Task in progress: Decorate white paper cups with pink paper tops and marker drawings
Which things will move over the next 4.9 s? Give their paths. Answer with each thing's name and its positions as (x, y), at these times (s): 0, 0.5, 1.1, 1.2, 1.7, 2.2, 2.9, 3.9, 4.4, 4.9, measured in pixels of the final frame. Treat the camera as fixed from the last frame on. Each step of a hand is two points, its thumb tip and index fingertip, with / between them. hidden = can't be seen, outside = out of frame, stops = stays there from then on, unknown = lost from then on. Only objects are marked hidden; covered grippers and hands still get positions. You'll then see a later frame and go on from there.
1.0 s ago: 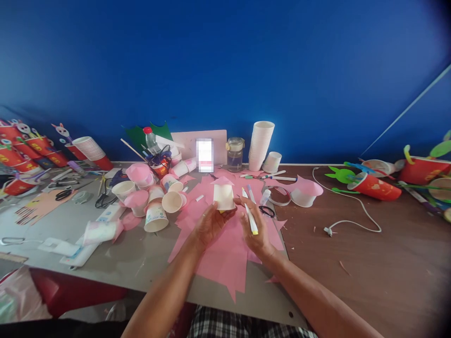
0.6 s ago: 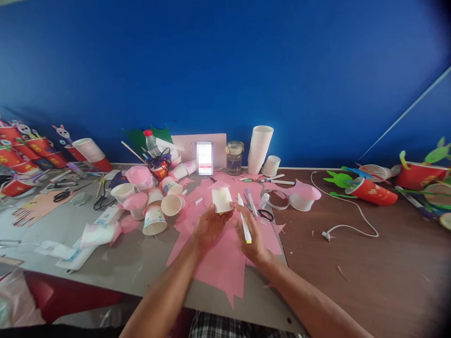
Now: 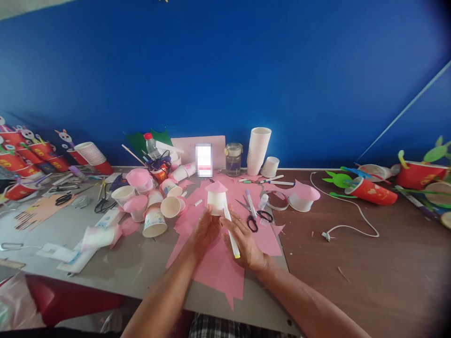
white paper cup with pink paper top: (217, 199) (221, 200) (228, 208) (228, 208) (232, 206) (239, 206) (235, 210) (228, 208) stops
white marker with yellow end: (232, 235) (246, 219) (251, 212) (252, 213) (251, 211) (256, 211) (253, 212) (260, 232) (257, 229) (256, 228)
left hand: (213, 204)/(225, 201) (213, 205)/(224, 201) (234, 223)/(216, 201) (234, 223)/(217, 202) (236, 222)/(222, 203) (222, 210)/(221, 202) (215, 206)/(228, 205) (228, 215)/(236, 204) (231, 217)/(237, 205) (232, 218)/(237, 207)
right hand: (227, 234)/(218, 218) (238, 220)/(238, 204) (241, 211)/(242, 198) (241, 211)/(242, 199) (241, 211)/(243, 198) (244, 208)/(241, 201) (242, 212)/(239, 204) (256, 226)/(240, 215) (246, 218)/(241, 213) (246, 218)/(241, 213)

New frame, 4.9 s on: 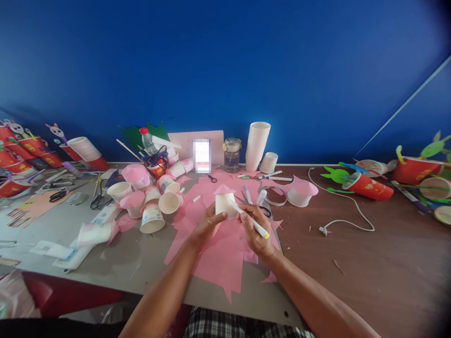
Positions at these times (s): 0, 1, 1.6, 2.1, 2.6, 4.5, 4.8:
white marker with yellow end: (253, 223) (254, 222) (248, 211) (247, 205) (250, 221) (249, 212) (243, 211)
right hand: (243, 213)/(238, 208) (245, 212)/(240, 208) (236, 209)/(240, 198) (235, 207)/(238, 198) (246, 216)/(234, 206) (242, 209)/(238, 201) (233, 210)/(235, 198)

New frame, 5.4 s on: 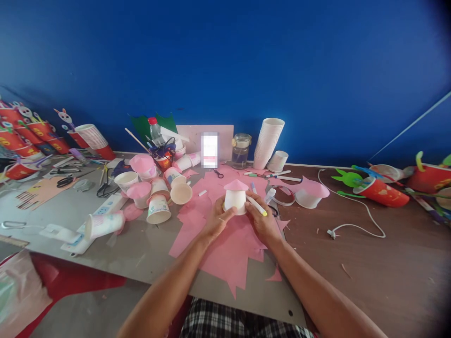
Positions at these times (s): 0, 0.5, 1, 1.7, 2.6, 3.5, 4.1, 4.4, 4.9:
white marker with yellow end: (256, 205) (262, 217) (258, 219) stops
right hand: (246, 202)/(245, 194) (258, 210)/(245, 205) (248, 210)/(241, 207) (248, 210)/(238, 207) (245, 211)/(236, 208) (247, 211)/(239, 207) (247, 210)/(240, 205) (247, 210)/(239, 206) (246, 211)/(237, 210)

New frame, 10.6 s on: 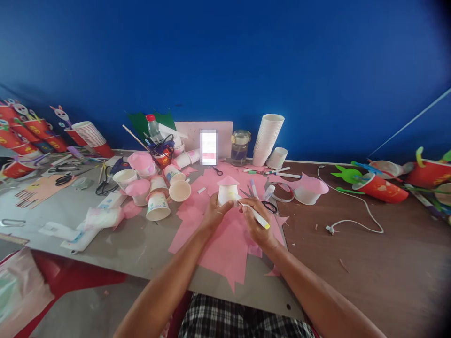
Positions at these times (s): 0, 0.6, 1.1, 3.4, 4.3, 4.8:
white marker with yellow end: (256, 215) (260, 207) (255, 202) (243, 210) (248, 208) (249, 205)
right hand: (246, 207)/(239, 203) (254, 203)/(249, 196) (247, 202)/(247, 190) (239, 213)/(234, 197) (242, 210)/(242, 194) (243, 208)/(242, 193)

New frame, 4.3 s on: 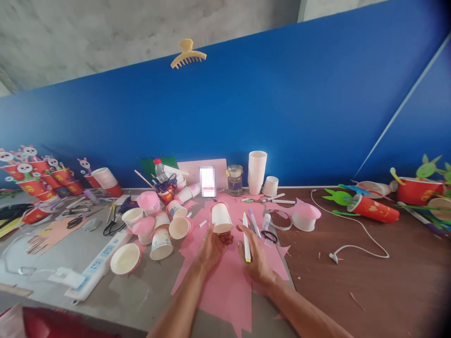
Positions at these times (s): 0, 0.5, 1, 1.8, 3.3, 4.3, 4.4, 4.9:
white paper cup with pink paper top: (221, 218) (222, 216) (224, 217) (228, 219) (203, 214) (196, 218) stops
left hand: (212, 220)/(228, 226) (221, 226)/(225, 223) (223, 226)/(227, 225) (223, 226)/(232, 231) (209, 223)/(201, 218) (199, 227)/(186, 218) (199, 226)/(182, 217) (213, 224)/(212, 218)
right hand: (242, 242)/(239, 225) (242, 240)/(239, 224) (242, 242)/(239, 225) (246, 237)/(247, 222) (241, 239)/(240, 225) stops

